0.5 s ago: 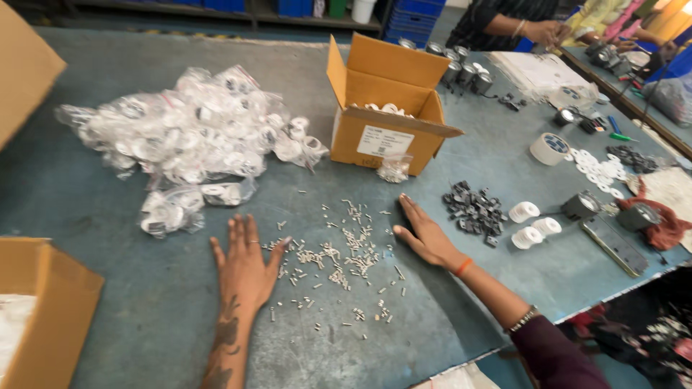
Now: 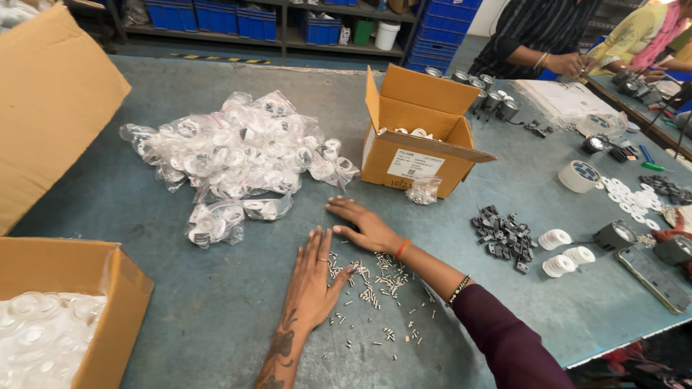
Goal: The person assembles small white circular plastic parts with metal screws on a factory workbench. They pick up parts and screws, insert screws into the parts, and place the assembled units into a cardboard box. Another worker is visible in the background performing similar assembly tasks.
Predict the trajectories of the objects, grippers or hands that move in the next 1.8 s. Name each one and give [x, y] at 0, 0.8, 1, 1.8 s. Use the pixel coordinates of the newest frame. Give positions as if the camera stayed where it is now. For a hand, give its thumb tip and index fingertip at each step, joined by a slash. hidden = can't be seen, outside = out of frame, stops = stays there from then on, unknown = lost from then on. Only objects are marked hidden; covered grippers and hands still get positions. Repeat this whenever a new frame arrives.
pile of small metal screws: [373, 283] [369, 284] [373, 300] [369, 295]
left hand: [353, 267]/[325, 229] [377, 287]/[349, 245] [381, 288]/[357, 247] [383, 291]/[353, 252]
right hand: [335, 231]/[328, 207] [373, 278]/[368, 245] [366, 291]/[358, 258] [370, 319]/[374, 268]

